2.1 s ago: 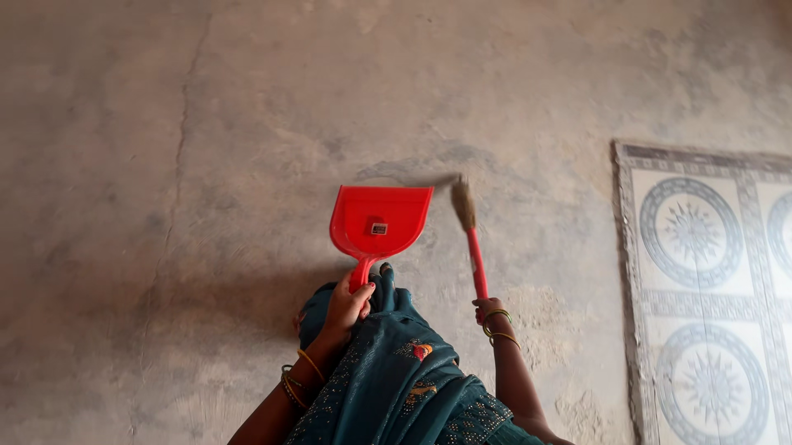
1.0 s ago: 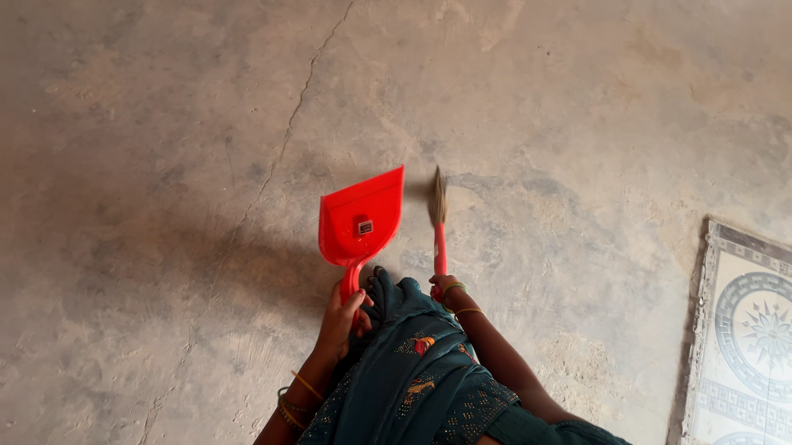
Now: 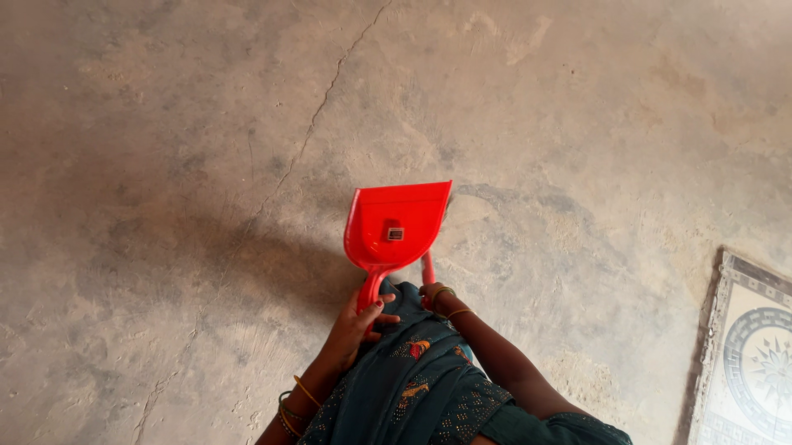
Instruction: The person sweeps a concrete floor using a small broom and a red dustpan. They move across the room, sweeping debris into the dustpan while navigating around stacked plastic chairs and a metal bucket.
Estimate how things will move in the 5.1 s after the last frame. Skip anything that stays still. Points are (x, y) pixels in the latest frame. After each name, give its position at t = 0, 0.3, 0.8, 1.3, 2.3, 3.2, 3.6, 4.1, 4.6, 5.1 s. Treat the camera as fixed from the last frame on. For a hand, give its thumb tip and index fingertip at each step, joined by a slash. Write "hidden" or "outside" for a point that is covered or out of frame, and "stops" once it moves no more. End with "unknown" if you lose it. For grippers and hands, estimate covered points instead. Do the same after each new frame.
red plastic dustpan: (394, 231) (374, 232) (367, 218) (413, 191) (453, 172) (419, 105) (394, 101) (396, 92) (428, 52) (434, 43)
small grass broom with red handle: (427, 260) (426, 221) (427, 233) (477, 175) (500, 148) (469, 109) (440, 140) (436, 92) (438, 116) (466, 41)
left hand: (378, 302)/(379, 286) (368, 297)/(367, 280) (369, 283)/(367, 270) (411, 253)/(407, 240) (460, 229)/(453, 223) (423, 161)/(416, 152) (402, 155)/(396, 147) (405, 144)/(398, 136) (440, 103)/(431, 97) (456, 88)/(444, 86)
right hand: (412, 283)/(415, 290) (423, 256)/(427, 261) (421, 267)/(429, 272) (470, 237)/(475, 240) (495, 194)/(500, 199) (465, 147)/(467, 148) (429, 165)/(437, 167) (443, 133)/(447, 134) (481, 127)/(486, 131) (484, 85)/(486, 85)

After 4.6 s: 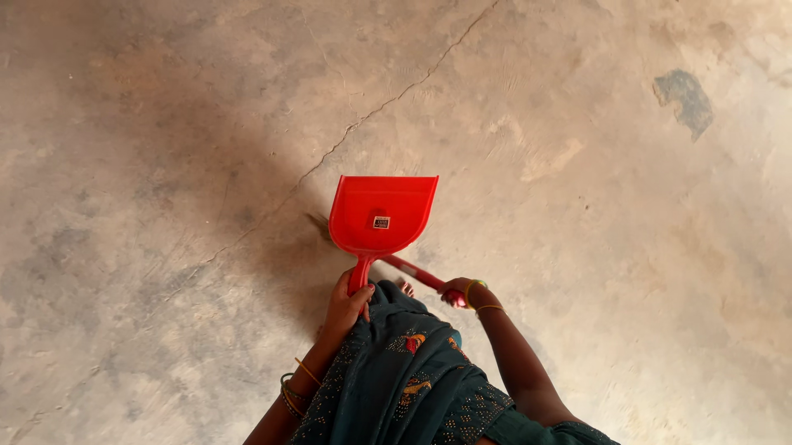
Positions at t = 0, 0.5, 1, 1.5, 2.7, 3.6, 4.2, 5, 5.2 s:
red plastic dustpan: (380, 221) (396, 207) (405, 201) (398, 190) (327, 82) outside outside outside outside
small grass broom with red handle: (394, 261) (450, 189) (426, 237) (453, 157) (405, 77) (405, 45) (367, 58) outside (372, 7)
left hand: (370, 287)/(369, 269) (399, 268)/(393, 255) (412, 261)/(404, 248) (404, 248)/(398, 238) (329, 136)/(327, 131) (338, 43)/(337, 43) (343, 25)/(340, 25) (336, 17)/(333, 19) (331, 11)/(331, 18)
right hand: (433, 290)/(438, 295) (454, 244)/(457, 242) (443, 256)/(446, 259) (439, 202)/(443, 207) (401, 115)/(402, 130) (411, 84)/(417, 86) (382, 80)/(386, 84) (392, 38)/(400, 38) (378, 46)/(383, 37)

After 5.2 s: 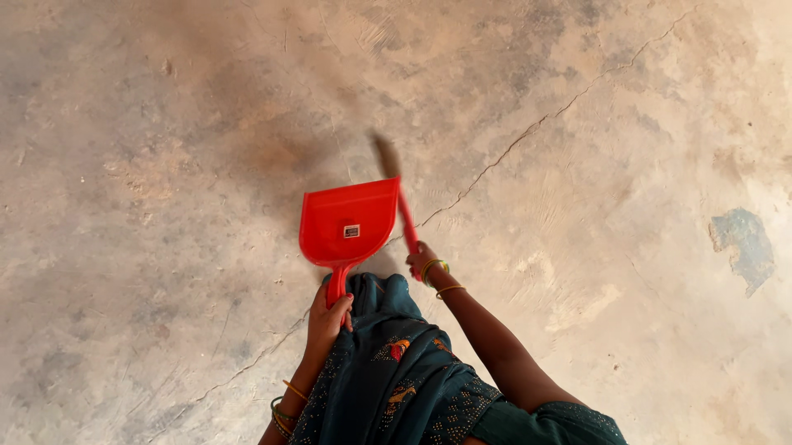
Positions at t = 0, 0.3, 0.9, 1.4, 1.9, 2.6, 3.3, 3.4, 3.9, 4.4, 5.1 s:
red plastic dustpan: (349, 230) (331, 193) (279, 149) (284, 124) (323, 51) (326, 37) (316, 27) (311, 30) outside outside outside
small grass broom with red handle: (403, 208) (368, 232) (397, 150) (338, 170) (414, 103) (353, 115) (414, 53) (401, 46) (343, 62) (352, 4) (277, 8)
left hand: (348, 294)/(348, 287) (329, 261)/(327, 247) (276, 216)/(277, 204) (282, 185)/(282, 177) (317, 109)/(318, 104) (325, 90)/(323, 88) (317, 80)/(317, 80) (313, 81)/(314, 84) (282, 39)/(284, 41) (233, 3)/(236, 4) outside
right hand: (404, 259)/(411, 238) (376, 260)/(370, 241) (364, 188)/(369, 175) (341, 193)/(335, 181) (405, 139)/(405, 128) (362, 137)/(354, 131) (387, 91)/(385, 83) (379, 92)/(377, 85) (351, 92)/(347, 86) (341, 35)/(342, 32) (281, 27)/(277, 25)

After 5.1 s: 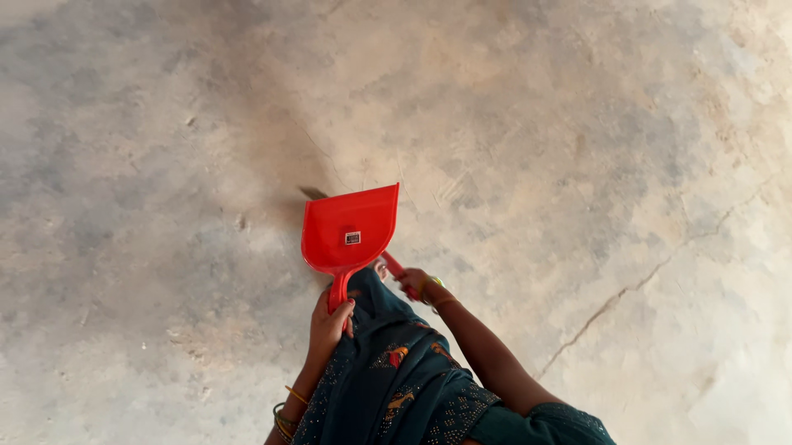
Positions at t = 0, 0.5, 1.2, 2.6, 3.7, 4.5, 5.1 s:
red plastic dustpan: (350, 236) (348, 168) (340, 145) (266, 73) outside outside outside
small grass broom with red handle: (389, 260) (459, 180) (370, 195) (330, 118) (319, 70) outside outside
left hand: (351, 300)/(350, 289) (346, 231)/(345, 220) (341, 203)/(338, 194) (257, 125)/(260, 120) (279, 30)/(281, 30) outside/(284, 3) outside
right hand: (393, 284)/(386, 277) (427, 212)/(429, 208) (382, 221)/(370, 219) (339, 153)/(332, 146) (331, 93)/(324, 92) (361, 34)/(360, 28) (330, 26)/(323, 23)

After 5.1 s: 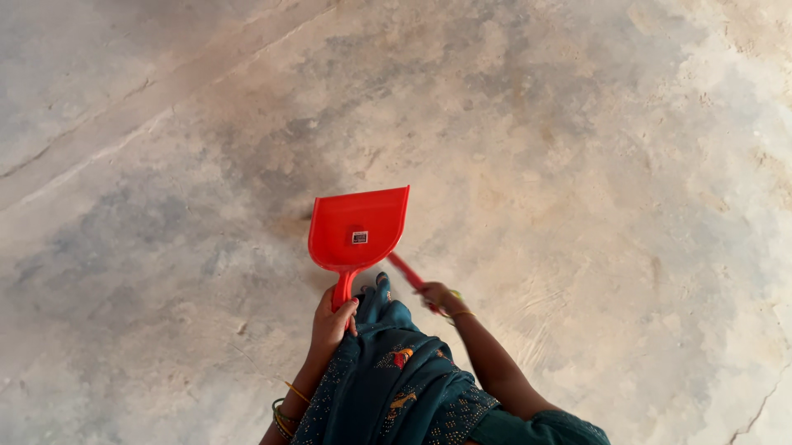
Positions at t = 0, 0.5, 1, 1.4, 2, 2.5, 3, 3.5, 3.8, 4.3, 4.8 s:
red plastic dustpan: (358, 236) (320, 208) (315, 164) (311, 120) (318, 90) (304, 80) (285, 33) (288, 68) (287, 48) (301, 13) outside
small grass broom with red handle: (395, 260) (444, 202) (354, 209) (386, 147) (414, 92) (355, 129) (387, 59) (344, 30) (301, 39) (302, 1) outside
left hand: (354, 300)/(352, 285) (318, 270)/(318, 259) (312, 223)/(312, 214) (313, 174)/(313, 168) (322, 142)/(321, 137) (309, 134)/(302, 128) (285, 82)/(280, 83) (302, 123)/(283, 109) (299, 91)/(286, 92) (313, 47)/(300, 50) outside
right hand: (415, 298)/(405, 289) (412, 237)/(411, 227) (363, 233)/(353, 225) (401, 197)/(395, 183) (402, 143)/(397, 135) (357, 140)/(348, 138) (390, 104)/(387, 97) (356, 73)/(354, 67) (330, 77)/(335, 80) (341, 32)/(333, 32) outside

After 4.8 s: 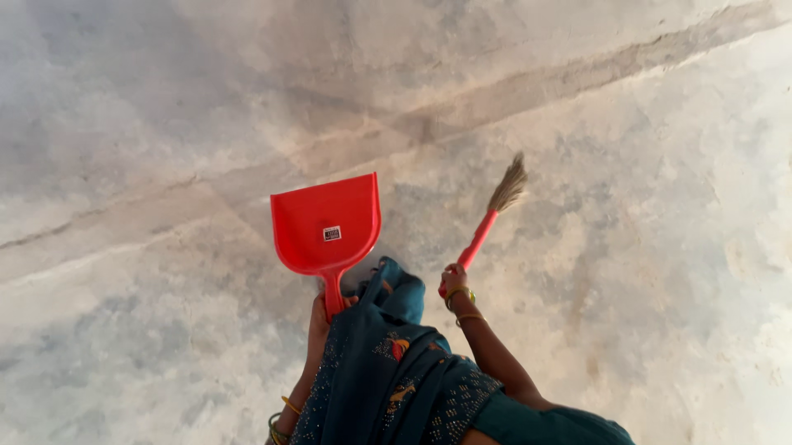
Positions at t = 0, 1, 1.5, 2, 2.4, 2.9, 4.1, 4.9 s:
red plastic dustpan: (329, 231) (286, 151) (315, 110) (348, 31) (353, 4) outside outside outside
small grass broom with red handle: (488, 221) (386, 160) (374, 114) (403, 103) (459, 72) (365, 70) (416, 1) outside
left hand: (354, 308)/(340, 287) (283, 213)/(280, 190) (307, 169)/(306, 148) (342, 82)/(342, 72) (341, 63)/(340, 47) outside outside outside
right hand: (439, 267)/(442, 258) (383, 205)/(381, 195) (372, 174)/(369, 166) (417, 157)/(412, 148) (423, 117)/(425, 112) (378, 97)/(371, 95) (427, 21)/(419, 19) outside

